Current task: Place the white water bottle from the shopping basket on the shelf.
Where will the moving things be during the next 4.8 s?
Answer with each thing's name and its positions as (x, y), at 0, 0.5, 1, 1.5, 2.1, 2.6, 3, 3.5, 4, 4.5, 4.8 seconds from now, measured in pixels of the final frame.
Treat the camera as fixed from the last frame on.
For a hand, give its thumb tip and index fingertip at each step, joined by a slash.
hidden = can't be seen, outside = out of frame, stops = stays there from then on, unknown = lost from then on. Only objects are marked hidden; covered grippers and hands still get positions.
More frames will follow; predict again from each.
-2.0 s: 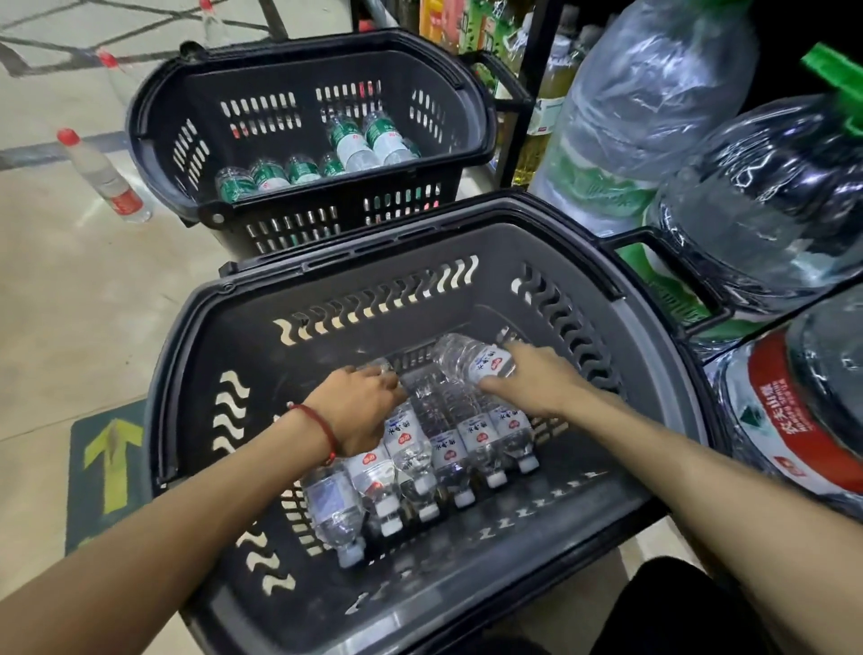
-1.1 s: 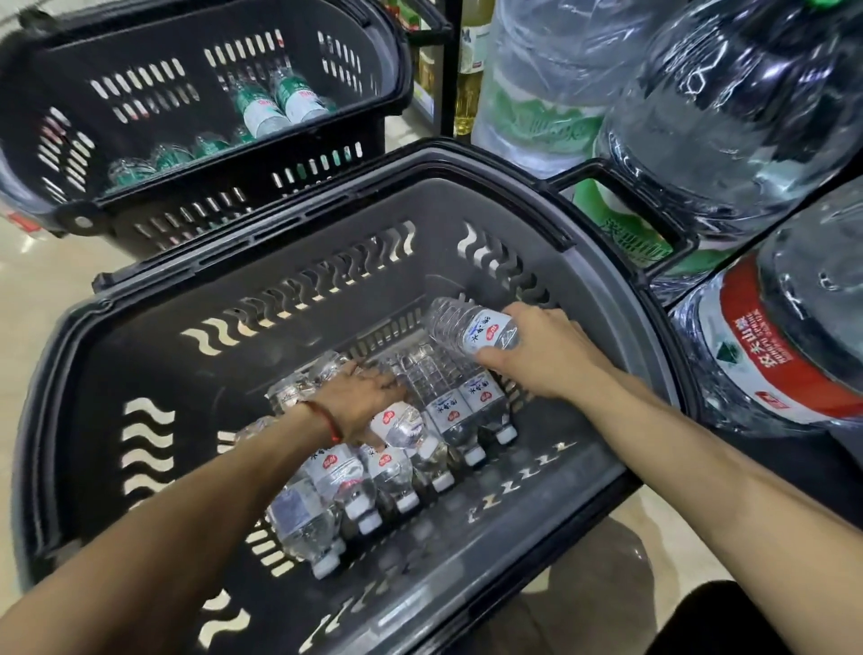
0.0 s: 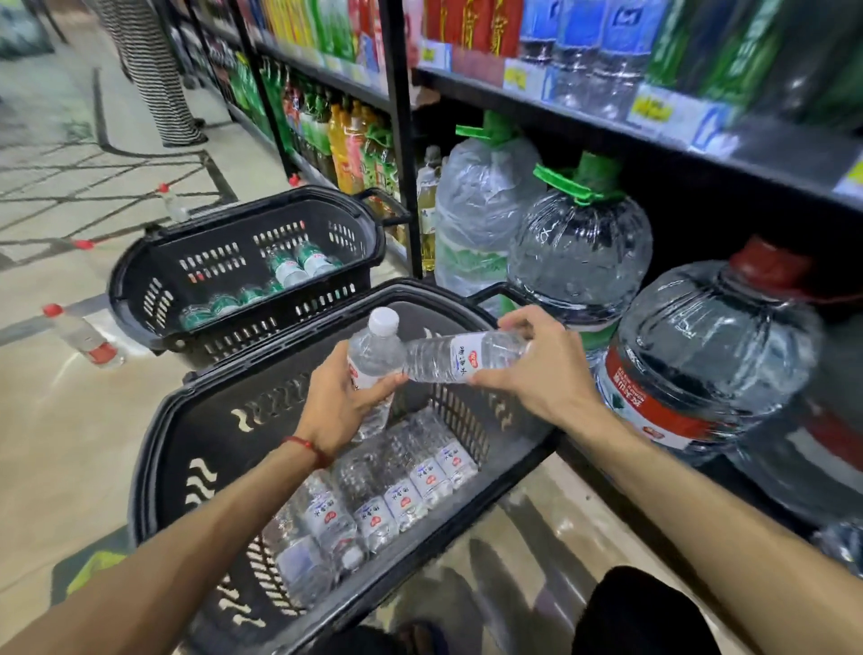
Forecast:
small white-capped water bottle: (461, 357) (579, 323) outside outside outside outside outside outside outside outside outside
small white-capped water bottle: (374, 371) (496, 286) outside outside outside outside outside outside outside outside outside
left hand: (402, 379)/(376, 339) (539, 292)/(504, 252) outside outside outside outside outside outside outside outside outside
right hand: (465, 381)/(499, 329) (608, 345)/(657, 282) outside outside unknown

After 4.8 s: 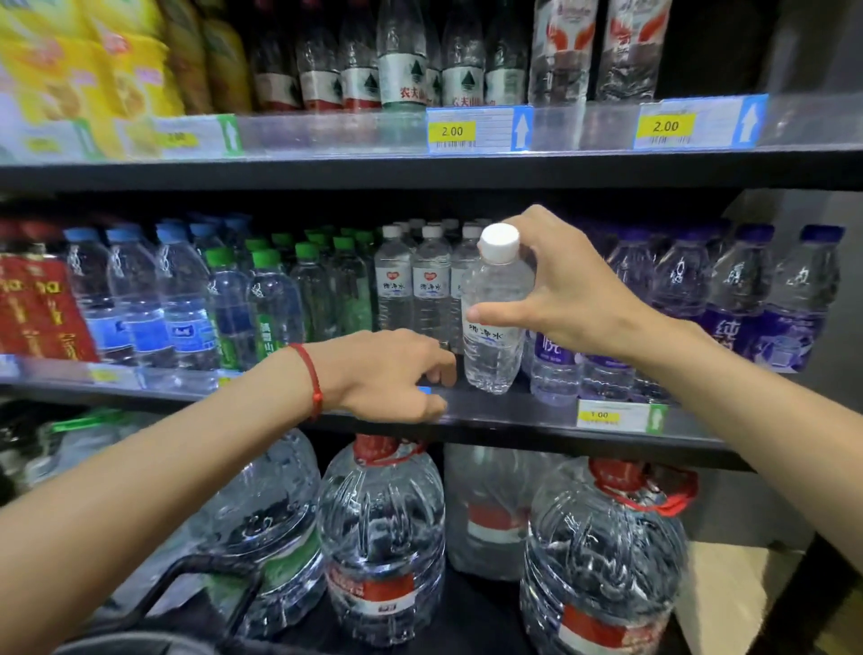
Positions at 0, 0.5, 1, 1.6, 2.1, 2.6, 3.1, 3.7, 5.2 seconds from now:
small white-capped water bottle: (495, 313) (487, 312) (501, 302) (499, 301) (498, 303) (504, 281) stops
left hand: (442, 403)/(442, 387) (437, 415)/(434, 394) (428, 408)/(428, 384) (427, 397)/(431, 372) (433, 395)/(440, 365) (387, 371)/(379, 348) (214, 590)/(185, 574) outside outside
right hand: (463, 311)/(486, 255) (471, 321)/(487, 279) (510, 262)/(515, 230) (519, 248)/(521, 226) (511, 257)/(511, 221) (424, 369)/(435, 347) (267, 586)/(286, 548) outside outside

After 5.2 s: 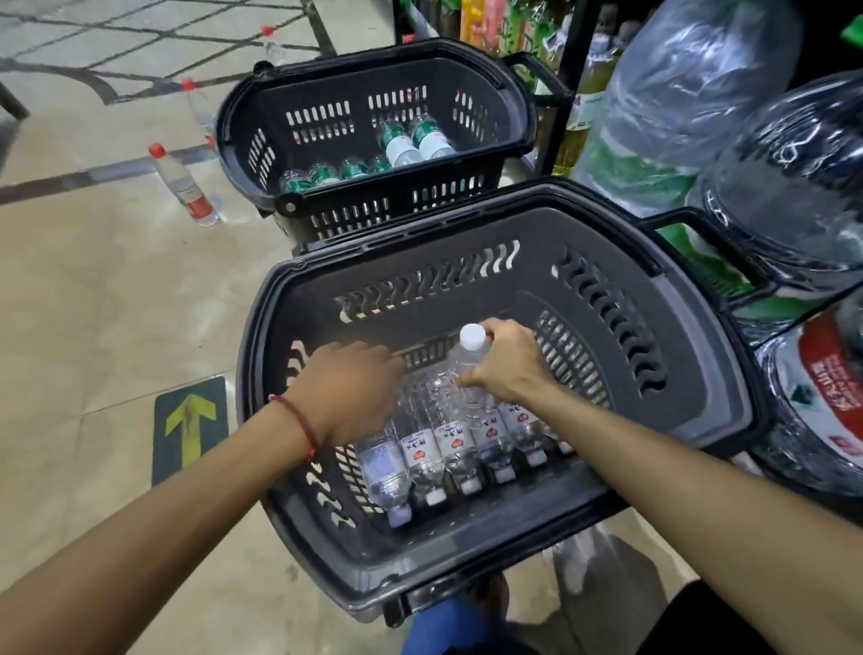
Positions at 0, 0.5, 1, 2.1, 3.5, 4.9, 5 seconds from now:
small white-capped water bottle: (471, 374) (492, 372) (493, 365) outside hidden hidden hidden
small white-capped water bottle: (382, 466) (382, 466) (392, 458) (787, 281) hidden hidden hidden
left hand: (402, 392)/(400, 371) (368, 425)/(397, 409) (396, 426)/(393, 413) (813, 280)/(794, 211) unknown
right hand: (458, 382)/(477, 342) (474, 371)/(495, 338) (473, 374)/(497, 336) outside unknown

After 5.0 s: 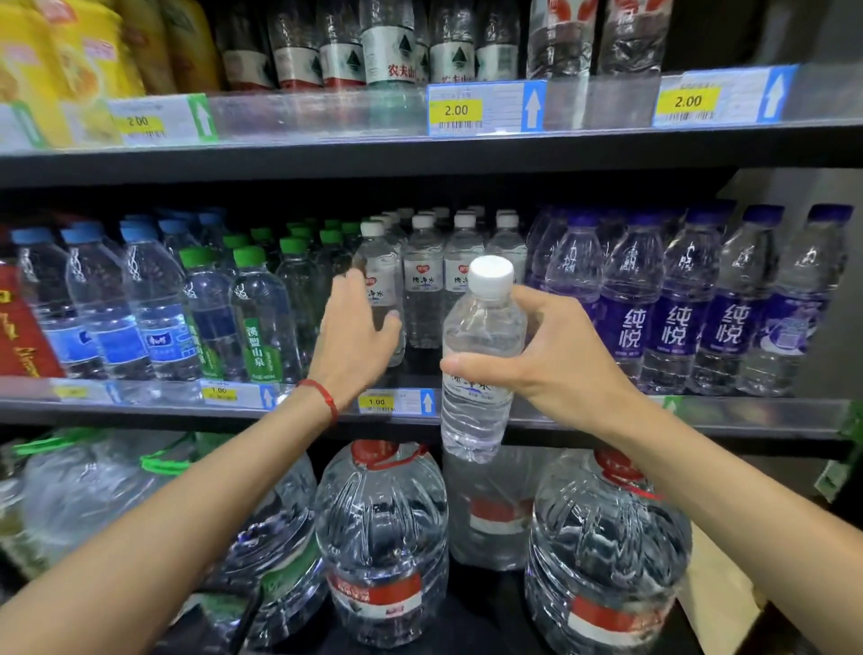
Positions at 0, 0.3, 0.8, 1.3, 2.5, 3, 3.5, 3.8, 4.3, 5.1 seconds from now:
small white-capped water bottle: (481, 362) (448, 320) (422, 312) (419, 298) (422, 308) hidden hidden hidden hidden hidden
left hand: (391, 312)/(372, 291) (380, 367)/(361, 342) (380, 443)/(365, 414) (378, 434)/(366, 407) (300, 513)/(279, 481) outside outside outside outside outside
right hand: (448, 364)/(461, 323) (407, 348)/(435, 269) (388, 312)/(430, 301) (410, 305)/(431, 245) (334, 512)/(360, 480) outside outside outside outside outside

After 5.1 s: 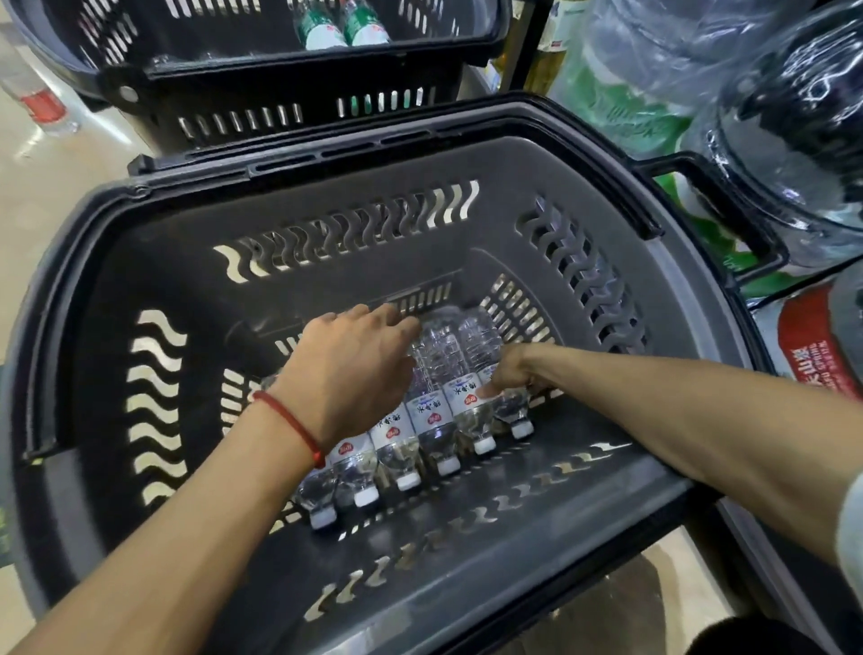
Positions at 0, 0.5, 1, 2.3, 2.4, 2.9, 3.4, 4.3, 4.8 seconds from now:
small white-capped water bottle: (499, 378) (497, 378) (519, 334) (663, 340) (661, 341) (707, 346) outside hidden hidden
small white-capped water bottle: (462, 392) (462, 392) (462, 392) (462, 392) (481, 378) (483, 341) (585, 232) hidden hidden
left hand: (417, 344)/(419, 317) (415, 351)/(419, 335) (453, 351)/(459, 330) (464, 382)/(493, 352) (463, 387)/(493, 351) (477, 361)/(482, 326) (594, 286)/(585, 244) unknown
right hand: (476, 391)/(504, 363) (475, 395)/(508, 358) (512, 354)/(548, 340) (649, 392)/(682, 312) (644, 391)/(680, 309) (675, 403)/(732, 305) outside unknown

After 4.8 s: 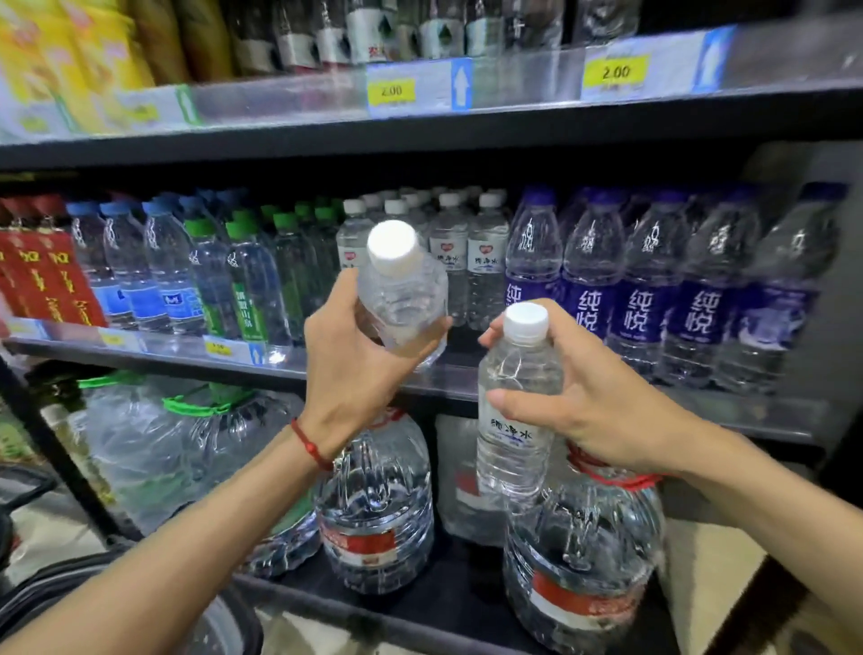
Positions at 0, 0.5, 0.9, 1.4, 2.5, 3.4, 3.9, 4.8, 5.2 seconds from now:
small white-capped water bottle: (516, 409) (577, 393) (575, 400) (568, 414) (520, 389) (464, 288) (479, 279) (483, 263) (483, 263)
small white-capped water bottle: (403, 294) (447, 278) (447, 270) (448, 262) (440, 268) stops
left hand: (449, 320)/(397, 275) (481, 279)/(435, 280) (469, 299)/(443, 303) (473, 293)/(431, 273) (445, 312)/(421, 292) (414, 383)/(398, 374) (409, 372)/(398, 360) (388, 371)/(382, 349) (256, 483)/(246, 446)
right hand: (489, 393)/(489, 343) (551, 385)/(553, 334) (547, 388)/(551, 340) (539, 403)/(541, 356) (489, 394)/(507, 331) (444, 309)/(461, 237) (471, 271)/(488, 215) (434, 340)/(450, 323) (272, 498)/(294, 465)

